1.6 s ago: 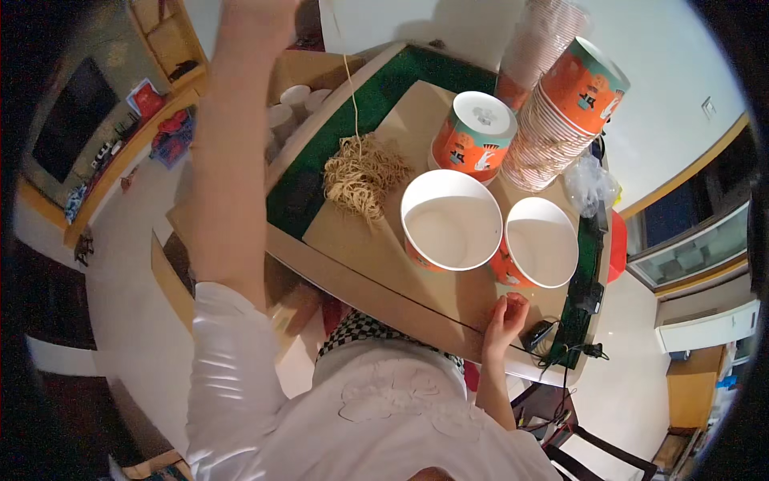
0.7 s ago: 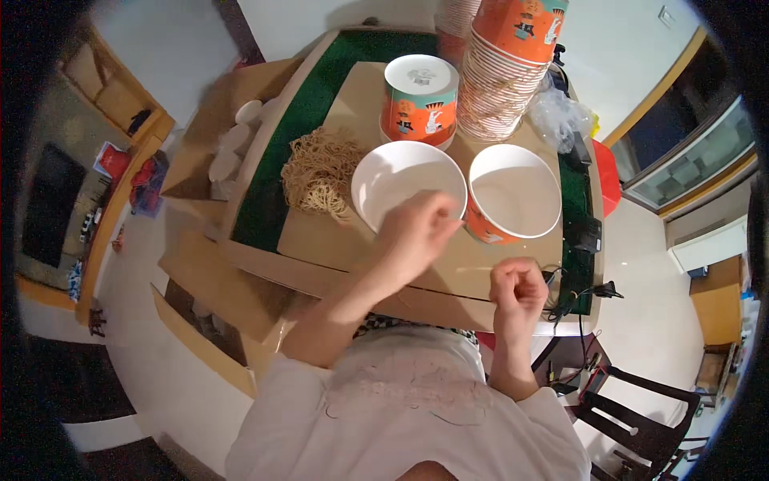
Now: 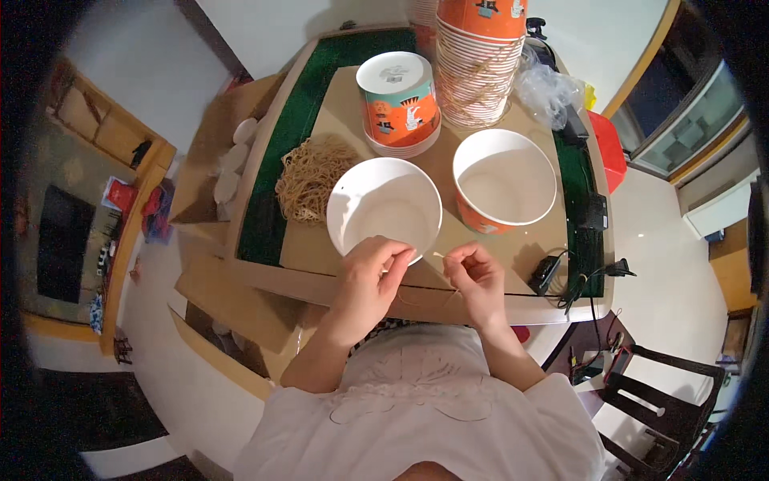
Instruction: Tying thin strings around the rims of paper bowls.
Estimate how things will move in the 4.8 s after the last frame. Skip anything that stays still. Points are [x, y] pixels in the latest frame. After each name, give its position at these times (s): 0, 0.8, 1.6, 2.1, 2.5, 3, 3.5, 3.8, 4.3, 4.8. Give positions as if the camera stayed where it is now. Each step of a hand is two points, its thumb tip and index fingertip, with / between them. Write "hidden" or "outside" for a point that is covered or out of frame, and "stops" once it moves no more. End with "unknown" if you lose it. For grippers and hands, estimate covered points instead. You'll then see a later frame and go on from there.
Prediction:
thin tan string: [442, 256] [427, 274] [423, 252] [423, 224] [408, 258] [418, 243] [425, 239] [431, 235] [431, 225] [429, 228]
left hand: [409, 255]/[405, 254] [423, 275]/[418, 275] [417, 249]/[422, 239] [413, 216]/[409, 214] [417, 225]/[423, 225] [420, 218]/[415, 215] [424, 230]/[420, 227] [429, 248]/[422, 242] [428, 242]/[433, 237] [425, 226]/[428, 230]
right hand: [448, 260]/[450, 259] [434, 281]/[434, 275] [427, 254]/[431, 252] [428, 273]/[423, 271] [430, 233]/[426, 221] [432, 232]/[436, 225] [434, 231]/[438, 222] [436, 227]/[439, 221] [439, 221]/[438, 221] [439, 234]/[434, 225]

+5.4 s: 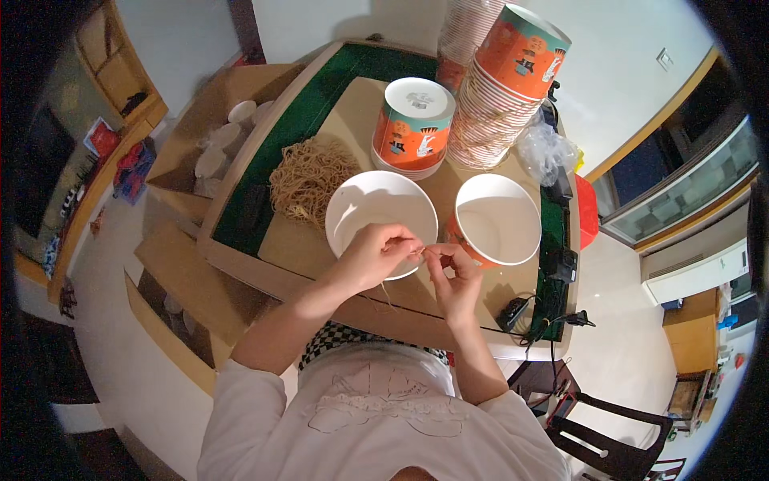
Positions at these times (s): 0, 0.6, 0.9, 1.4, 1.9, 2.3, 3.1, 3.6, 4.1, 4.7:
orange and teal paper bowl: [381, 220] [378, 217] [380, 217] [384, 236] [385, 238] [380, 233] [367, 229] [391, 211] [367, 223] [377, 251]
thin tan string: [422, 250] [418, 249] [418, 246] [419, 240] [417, 238] [422, 243] [428, 251] [400, 253] [403, 257] [374, 251]
left hand: [417, 250]/[418, 250] [412, 240]/[411, 238] [412, 239]/[411, 238] [413, 240]/[411, 238] [412, 231]/[405, 227] [414, 243]/[408, 236] [423, 248]/[423, 248] [404, 208]/[408, 215] [418, 219]/[420, 223] [330, 237]/[326, 232]
right hand: [429, 256]/[430, 251] [421, 256]/[429, 245] [421, 252]/[426, 245] [421, 248]/[423, 248] [423, 251]/[424, 248] [428, 248]/[430, 242] [431, 263]/[427, 252] [414, 268]/[411, 258] [398, 276]/[397, 268] [425, 274]/[428, 265]

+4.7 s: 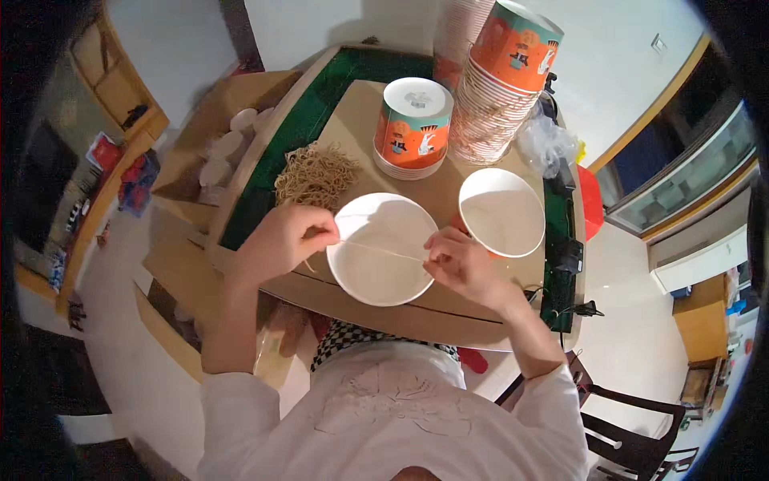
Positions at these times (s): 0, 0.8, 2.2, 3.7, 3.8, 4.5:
orange and teal paper bowl: [382, 249] [398, 215] stops
thin tan string: [380, 249] [379, 209] [374, 222] [365, 218] [365, 215] [399, 282]
left hand: [335, 237]/[332, 233] [366, 258]/[372, 257] [374, 271]/[379, 270] [416, 270]/[410, 269] [415, 262]/[412, 257] [415, 260]/[419, 255]
right hand: [431, 270]/[433, 260] [415, 232]/[417, 209] [395, 300]/[389, 294] [423, 290]/[424, 287] [427, 283]/[428, 282] [421, 269]/[423, 265]

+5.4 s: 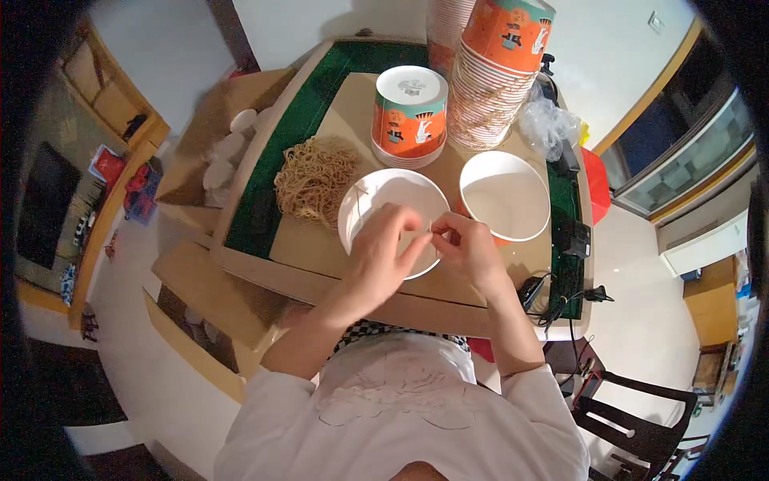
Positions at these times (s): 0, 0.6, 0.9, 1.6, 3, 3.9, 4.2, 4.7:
orange and teal paper bowl: [393, 219] [388, 208] [369, 225] [373, 217] [371, 213] stops
thin tan string: [424, 233] [373, 252] [408, 254] [412, 238] [411, 237] stops
left hand: [425, 243]/[418, 234] [396, 267]/[392, 265] [401, 270]/[398, 267] [396, 260]/[399, 258] [405, 245]/[400, 238] [400, 240]/[400, 236] [396, 235]/[398, 228] [397, 234]/[395, 228]
right hand: [431, 240]/[435, 234] [411, 240]/[415, 236] [415, 256]/[415, 248] [422, 233]/[419, 230] [415, 234]/[411, 230] [413, 241]/[412, 236] stops

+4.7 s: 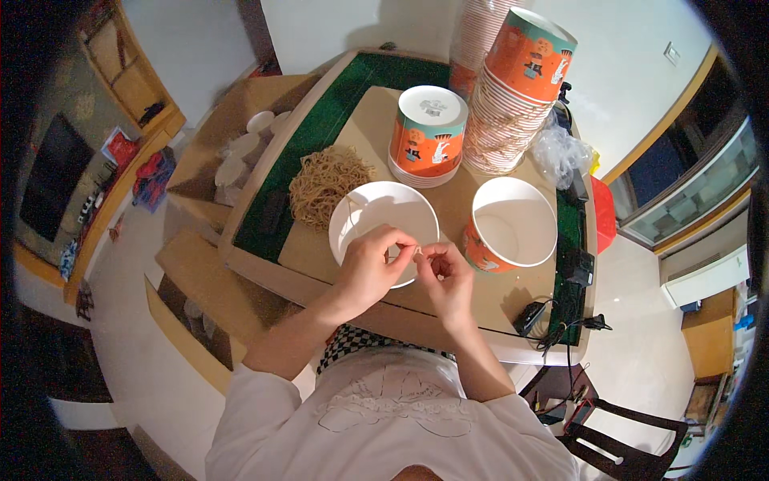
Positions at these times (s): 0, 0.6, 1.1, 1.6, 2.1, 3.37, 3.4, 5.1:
orange and teal paper bowl: [383, 228] [384, 245] [385, 247] [385, 250] [384, 244] [390, 249] [387, 250] [429, 304]
thin tan string: [418, 250] [419, 245] [418, 248] [418, 247] [420, 245] [411, 225] [404, 223] hidden
left hand: [410, 250]/[409, 245] [412, 247]/[411, 242] [412, 245]/[410, 242] [412, 241]/[408, 236] [415, 242]/[411, 235] [373, 220]/[375, 217] [365, 216]/[367, 212] [355, 205]/[362, 205]
right hand: [420, 256]/[423, 252] [423, 252]/[424, 249] [421, 256]/[425, 252] [423, 255]/[425, 251] [426, 251]/[430, 245] [447, 238]/[447, 235] [446, 237]/[446, 235] [471, 249]/[465, 219]

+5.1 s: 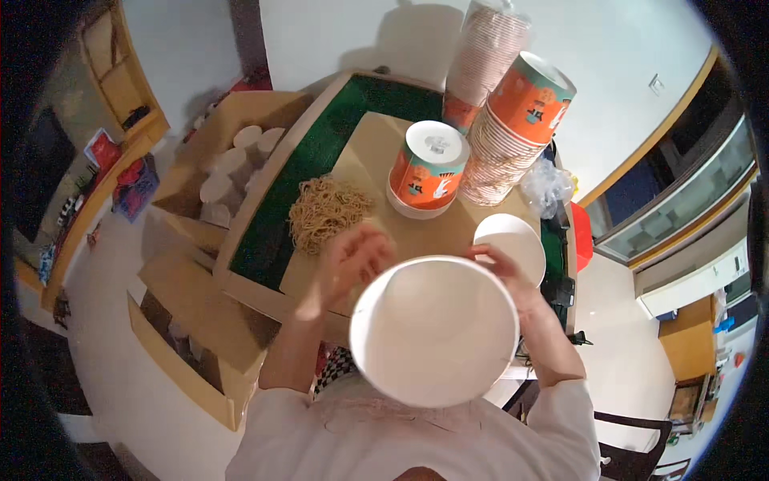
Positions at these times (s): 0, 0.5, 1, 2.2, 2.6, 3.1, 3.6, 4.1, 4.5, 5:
orange and teal paper bowl: [434, 331] [631, 89] [530, 99] stops
orange and teal paper bowl: [512, 244] [512, 244] [512, 244] [454, 257] [457, 259] [457, 258] [457, 258] [457, 258] [456, 259] [430, 248]
thin tan string: hidden hidden hidden hidden hidden [349, 216] [302, 158] [429, 329] [452, 309] [452, 288]
right hand: [474, 282]/[466, 255] [655, 104]/[662, 95] [554, 96]/[548, 84] [465, 302]/[465, 289] [478, 308]/[480, 298] [473, 316]/[474, 307] [464, 312]/[462, 302] [420, 338]/[424, 317] [462, 317]/[463, 318] [458, 292]/[457, 293]

